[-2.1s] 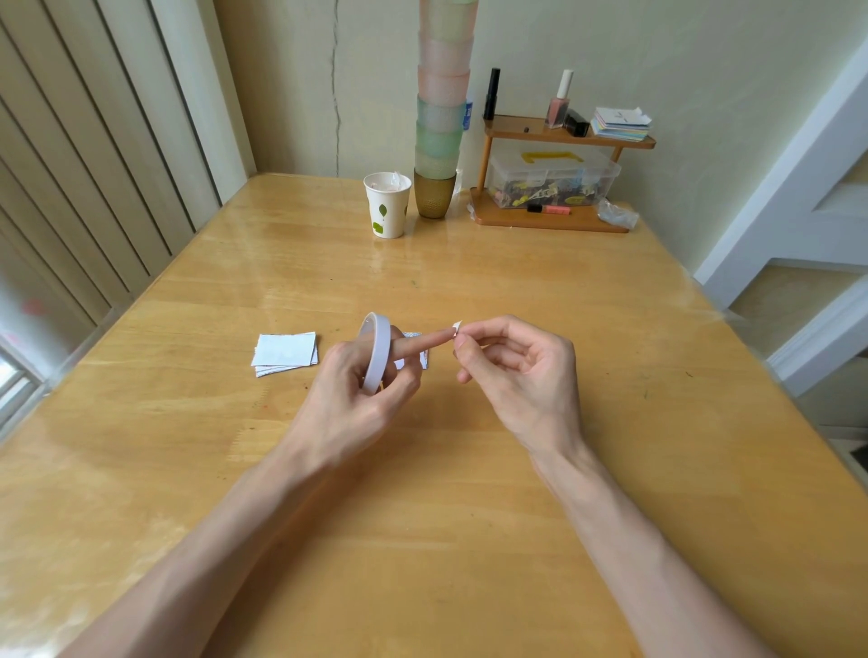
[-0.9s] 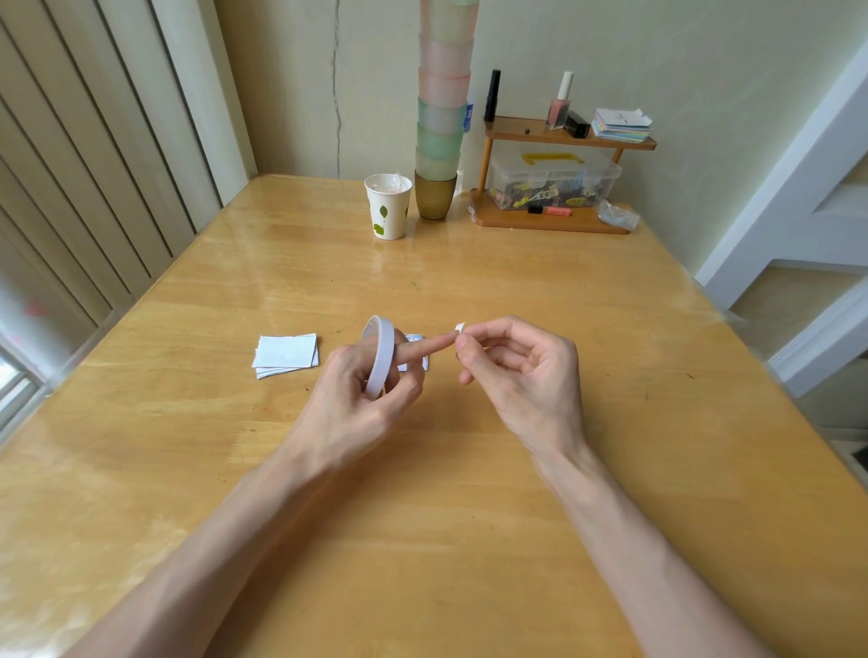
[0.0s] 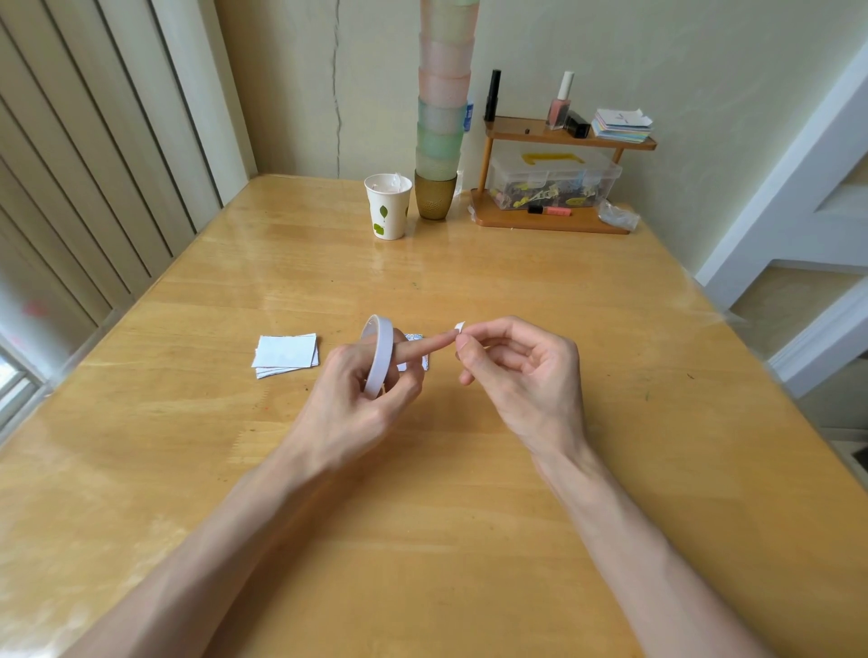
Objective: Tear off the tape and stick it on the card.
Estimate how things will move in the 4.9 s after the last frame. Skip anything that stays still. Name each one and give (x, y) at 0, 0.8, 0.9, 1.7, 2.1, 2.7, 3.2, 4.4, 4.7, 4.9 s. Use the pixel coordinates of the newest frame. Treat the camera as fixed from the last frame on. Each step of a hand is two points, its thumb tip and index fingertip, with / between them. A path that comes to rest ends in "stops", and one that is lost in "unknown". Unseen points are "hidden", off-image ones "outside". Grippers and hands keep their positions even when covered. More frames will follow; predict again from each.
white tape roll: (377, 355) (377, 356) (377, 356) (377, 357) (378, 356) (342, 342) (368, 352) (375, 355) stops
small white piece of tape: (458, 328) (458, 327) (460, 327) (459, 327) (459, 326) (424, 333) (455, 327) stops
left hand: (416, 361)/(454, 332) (415, 362)/(454, 331) (415, 362)/(453, 331) (416, 362)/(455, 331) (419, 357)/(453, 329) (411, 335)/(418, 342) (429, 345)/(452, 333) (425, 358)/(454, 325) stops
right hand: (463, 343)/(463, 344) (461, 340)/(462, 342) (461, 341)/(463, 343) (462, 342)/(462, 342) (461, 339)/(463, 342) (451, 343)/(449, 355) (452, 340)/(457, 344) (457, 342)/(463, 342) stops

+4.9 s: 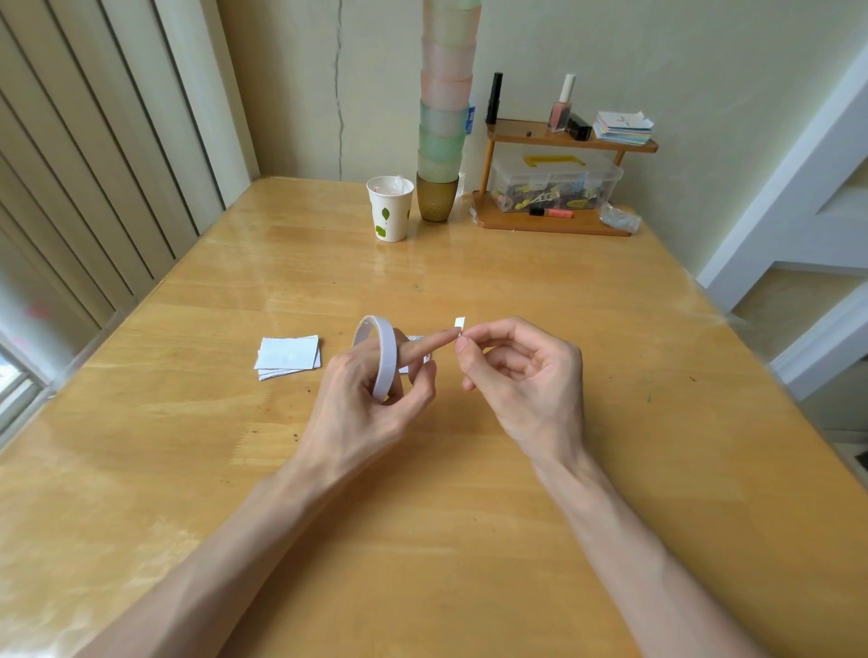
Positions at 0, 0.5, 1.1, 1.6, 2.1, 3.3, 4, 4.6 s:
white tape roll: (377, 357) (381, 359) (370, 354) (349, 345) (367, 354) (380, 360) stops
small white piece of tape: (460, 324) (463, 328) (458, 333) (430, 340) (456, 331) (466, 329) stops
left hand: (428, 362)/(457, 329) (427, 365)/(458, 332) (438, 353)/(455, 338) (423, 346)/(422, 351) (430, 356)/(448, 341) (438, 368)/(462, 335) stops
right hand: (460, 344)/(466, 344) (458, 351)/(466, 353) (457, 345)/(463, 348) (463, 342)/(453, 358) (450, 348)/(457, 356) (457, 352)/(467, 354) (460, 347)/(470, 348) (460, 353)/(470, 356)

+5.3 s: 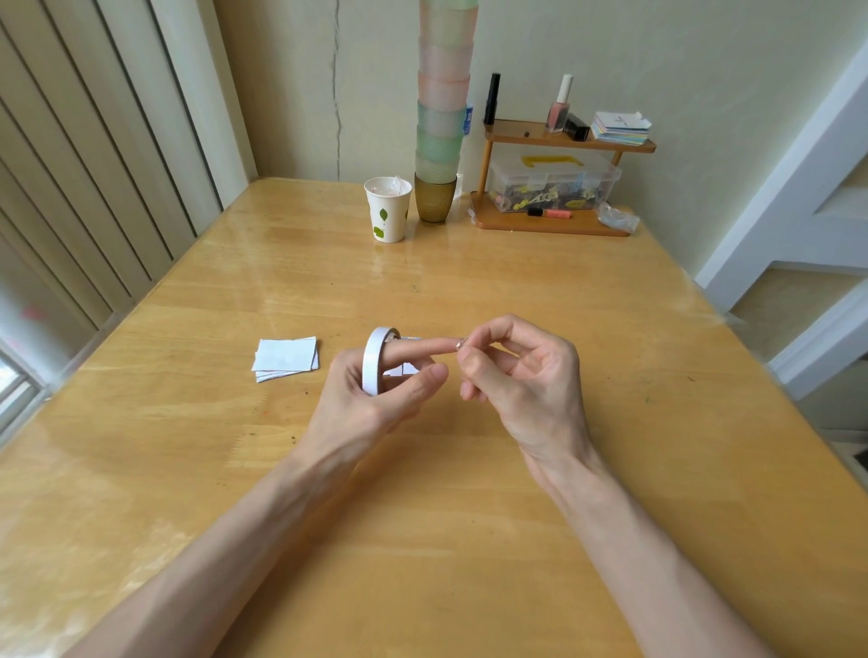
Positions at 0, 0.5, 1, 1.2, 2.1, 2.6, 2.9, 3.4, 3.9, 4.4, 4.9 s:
white tape roll: (377, 360) (355, 351) (350, 348) (356, 352) (372, 362) stops
small white piece of tape: (460, 345) (438, 345) (432, 347) (439, 341) (464, 327) stops
left hand: (441, 367)/(459, 346) (435, 344)/(430, 354) (416, 342)/(423, 355) (423, 350)/(430, 350) (433, 363)/(453, 335) stops

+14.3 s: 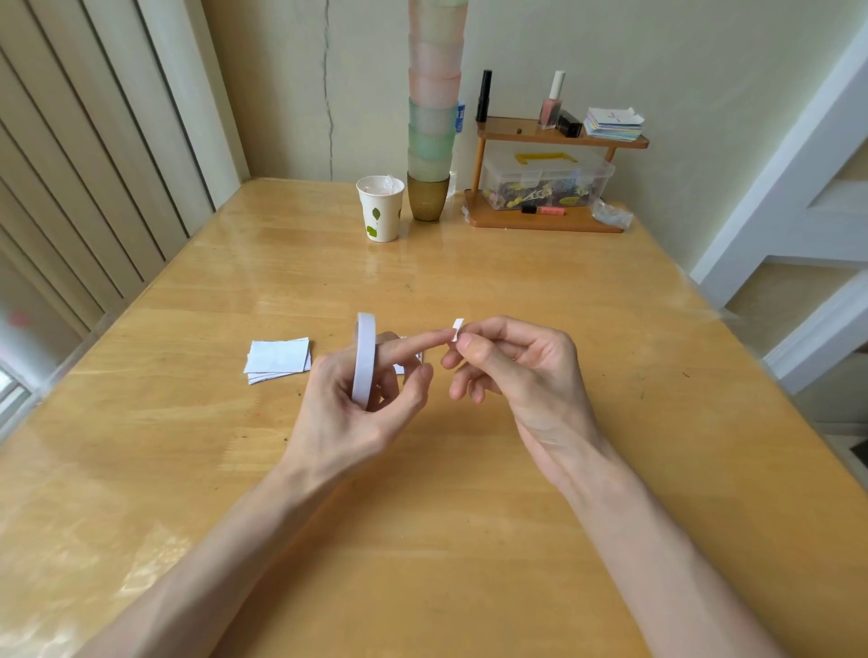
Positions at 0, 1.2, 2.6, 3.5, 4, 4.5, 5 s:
white tape roll: (364, 358) (367, 358) (363, 361) (357, 353) (355, 353) (334, 347) (321, 341)
small white piece of tape: (457, 328) (456, 340) (457, 328) (446, 350) (445, 325) (503, 343) (508, 357)
left hand: (425, 364)/(449, 330) (431, 365)/(453, 337) (429, 367)/(449, 334) (441, 351)/(442, 356) (412, 336)/(437, 334) (390, 325)/(413, 322) (369, 320)/(393, 325)
right hand: (459, 341)/(455, 349) (462, 344)/(462, 350) (453, 343)/(456, 347) (451, 361)/(454, 365) (446, 341)/(454, 342) (514, 348)/(511, 354) (518, 354)/(523, 346)

